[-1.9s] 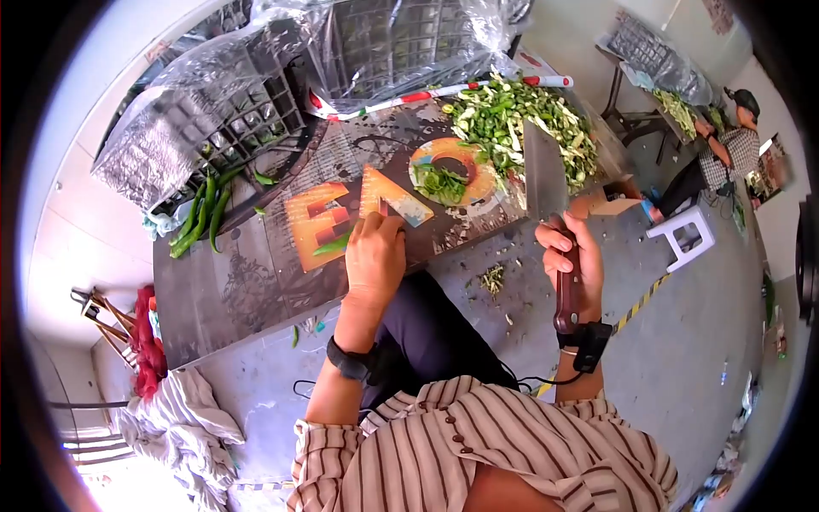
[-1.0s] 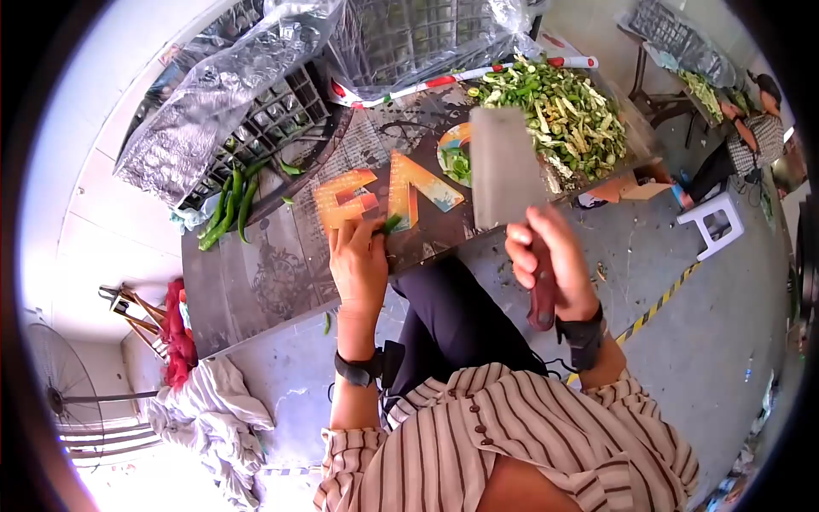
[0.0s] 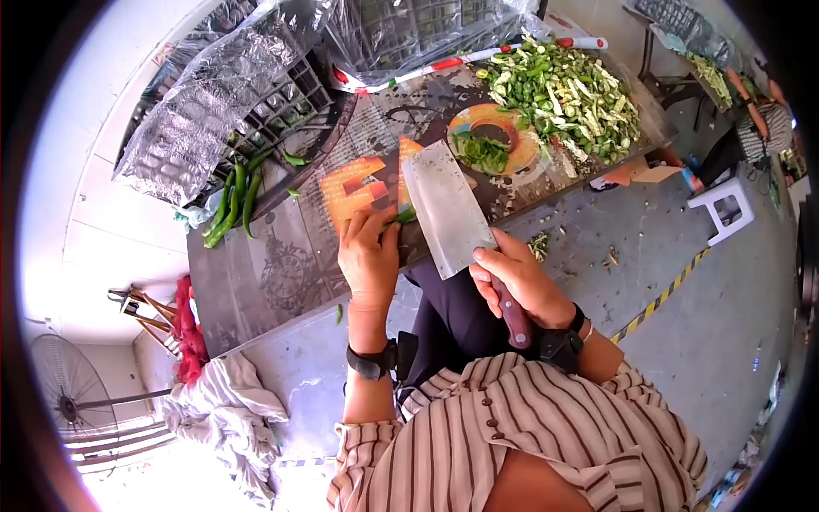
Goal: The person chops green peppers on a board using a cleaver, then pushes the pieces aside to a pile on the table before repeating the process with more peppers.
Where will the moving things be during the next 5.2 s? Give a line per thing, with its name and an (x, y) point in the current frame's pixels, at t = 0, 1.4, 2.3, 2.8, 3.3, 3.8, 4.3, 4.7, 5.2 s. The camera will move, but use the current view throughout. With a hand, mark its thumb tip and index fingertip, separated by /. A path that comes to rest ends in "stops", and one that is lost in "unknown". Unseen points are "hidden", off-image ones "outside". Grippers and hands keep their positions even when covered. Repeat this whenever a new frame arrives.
cleaver with reddish-brown handle: (450, 211) (451, 216) (437, 216) (436, 218) (434, 218) (431, 216) (421, 220) (421, 222) (416, 226)
left hand: (393, 228)/(391, 214) (391, 228)/(392, 219) (387, 230)/(388, 215) (367, 233)/(367, 220) (369, 235)/(370, 227) (369, 235)/(371, 226) (369, 235)/(370, 227) (369, 236)/(371, 224) (355, 237)/(354, 231)
right hand: (478, 250)/(464, 251) (474, 257)/(473, 264) (461, 258)/(451, 257) (466, 251)/(451, 251) (464, 252)/(449, 251) (459, 254)/(448, 254) (449, 259)/(446, 263) (448, 258)/(440, 260) (445, 256)/(432, 256)

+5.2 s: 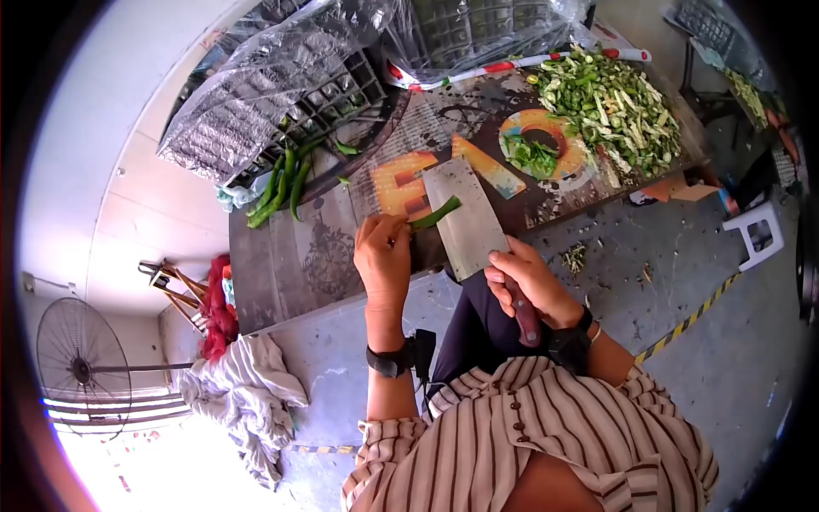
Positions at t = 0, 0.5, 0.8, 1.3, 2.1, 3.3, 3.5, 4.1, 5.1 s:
cleaver with reddish-brown handle: (466, 221) (466, 220) (463, 220) (450, 225) (503, 196) (538, 192) (532, 195) (524, 198) (529, 179)
green pepper: (434, 216) (434, 214) (434, 213) (437, 217) (437, 213) (427, 187) (435, 205) (440, 209) (466, 222)
left hand: (404, 228)/(404, 222) (406, 229)/(405, 223) (406, 229)/(404, 224) (405, 229)/(404, 224) (406, 228)/(405, 221) (425, 191)/(413, 168) (425, 212)/(413, 194) (432, 230)/(431, 206) (452, 226)/(452, 217)
right hand: (492, 253)/(479, 252) (493, 251)/(480, 254) (489, 251)/(477, 254) (474, 260)/(461, 259) (521, 239)/(514, 242) (554, 239)/(545, 243) (551, 242)/(543, 247) (542, 245)/(537, 248) (555, 242)/(554, 239)

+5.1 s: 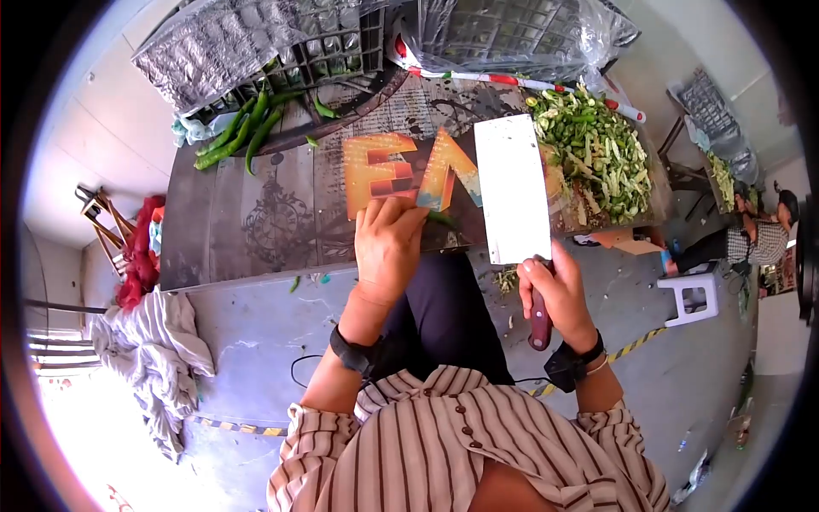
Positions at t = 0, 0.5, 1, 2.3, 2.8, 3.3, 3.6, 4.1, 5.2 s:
cleaver with reddish-brown handle: (514, 195) (452, 191) (440, 198) (430, 188) (419, 186) (442, 184) (432, 193) (429, 195) (417, 178)
green pepper: (436, 219) (435, 216) (429, 215) hidden hidden (432, 215) (424, 214) (411, 212) (411, 211)
left hand: (419, 219)/(423, 210) (419, 217)/(421, 209) (419, 222)/(421, 212) (419, 222)/(420, 213) (418, 220)/(419, 212) (418, 219)/(419, 213) (418, 220)/(418, 213) (395, 212)/(394, 200) (394, 216)/(392, 208)
right hand: (525, 262)/(522, 258) (494, 251)/(497, 236) (484, 251)/(488, 236) (476, 240)/(477, 223) (464, 228)/(478, 217) (489, 240)/(503, 232) (479, 246)/(485, 231) (478, 240)/(488, 227) (468, 225)/(484, 218)

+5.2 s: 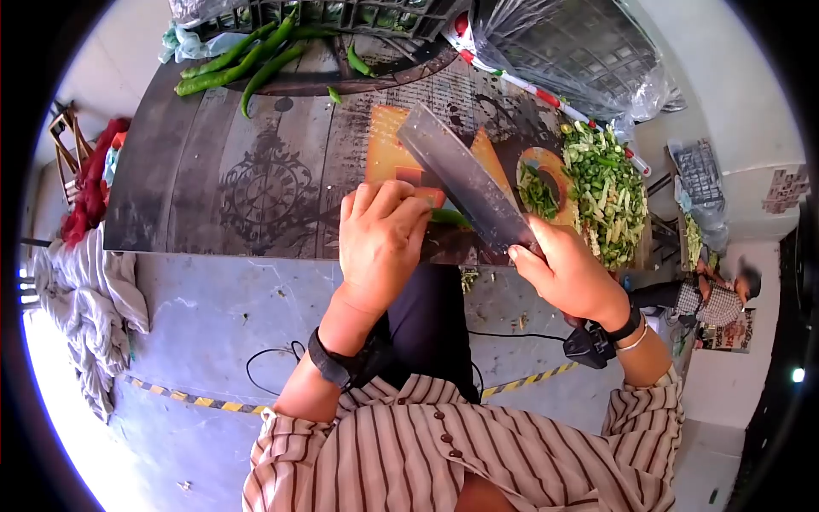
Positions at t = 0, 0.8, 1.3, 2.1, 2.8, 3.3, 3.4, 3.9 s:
cleaver with reddish-brown handle: (466, 182) (446, 182) (453, 175) (442, 157) (429, 182) (429, 183) (428, 180) (443, 154)
right hand: (511, 252)/(528, 248) (492, 247)/(507, 241) (503, 244)/(516, 239) (484, 222)/(504, 223) (489, 247)/(501, 238) (487, 244)/(503, 237) (483, 244)/(502, 238) (486, 228)/(507, 231)

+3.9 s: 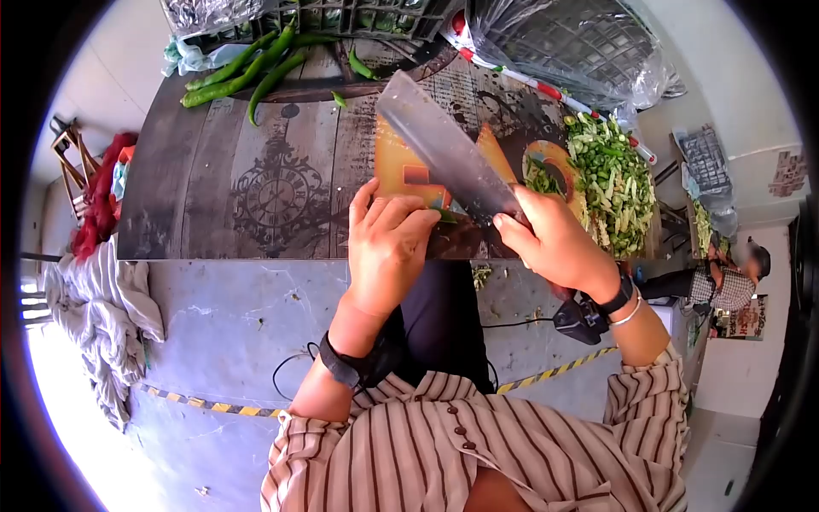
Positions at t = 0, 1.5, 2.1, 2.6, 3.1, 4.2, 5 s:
cleaver with reddish-brown handle: (448, 151) (427, 182) (434, 144) (422, 185) (401, 168) (400, 173) (451, 239)
left hand: (427, 220)/(431, 216) (422, 221)/(425, 212) (420, 222)/(423, 216) (421, 222)/(422, 215) (420, 221)/(422, 217) (420, 223)/(422, 220) (398, 221)/(410, 202)
right hand: (494, 221)/(515, 223) (483, 242)/(502, 236) (478, 218)/(501, 220) (481, 244)/(502, 238) (460, 226)/(481, 222) (460, 234)/(477, 227) (485, 296)/(485, 299)

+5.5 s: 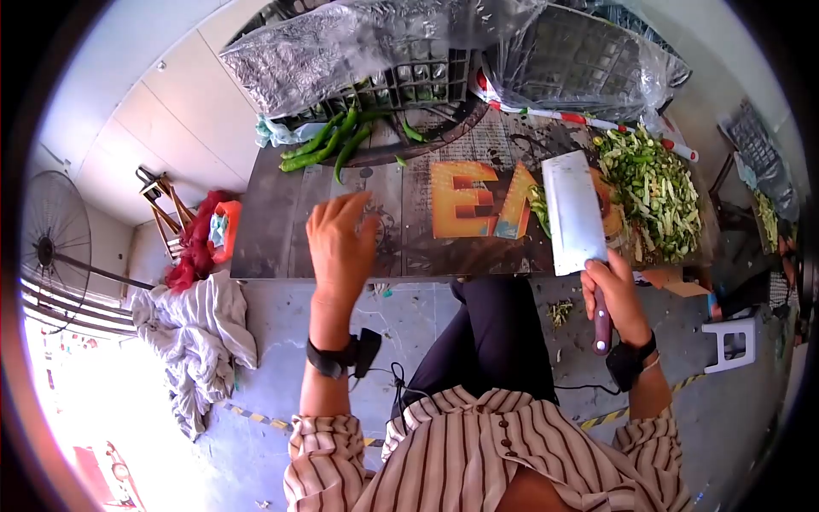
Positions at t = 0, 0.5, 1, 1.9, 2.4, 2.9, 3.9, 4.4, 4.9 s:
cleaver with reddish-brown handle: (575, 218) (615, 252) (598, 253) (521, 218) (517, 219) (510, 206) (500, 182) (583, 198) (636, 232)
green pepper: (348, 148) (355, 139) (444, 190) (491, 213) (489, 214) (491, 215) (493, 218) (477, 232) (459, 247)
left hand: (371, 219)/(367, 195) (349, 159)/(344, 133) (412, 211)/(430, 189) (484, 232)/(490, 215) (481, 232)/(488, 218) (482, 232)/(489, 218) (482, 232)/(491, 220) (490, 218)/(491, 201) (532, 222)/(535, 211)
right hand: (588, 264)/(588, 270) (618, 303)/(614, 311) (600, 304)/(597, 309) (542, 284)/(548, 238) (540, 284)/(543, 240) (534, 265)/(537, 222) (519, 226)/(521, 199) (596, 252)/(591, 223) (636, 288)/(634, 261)

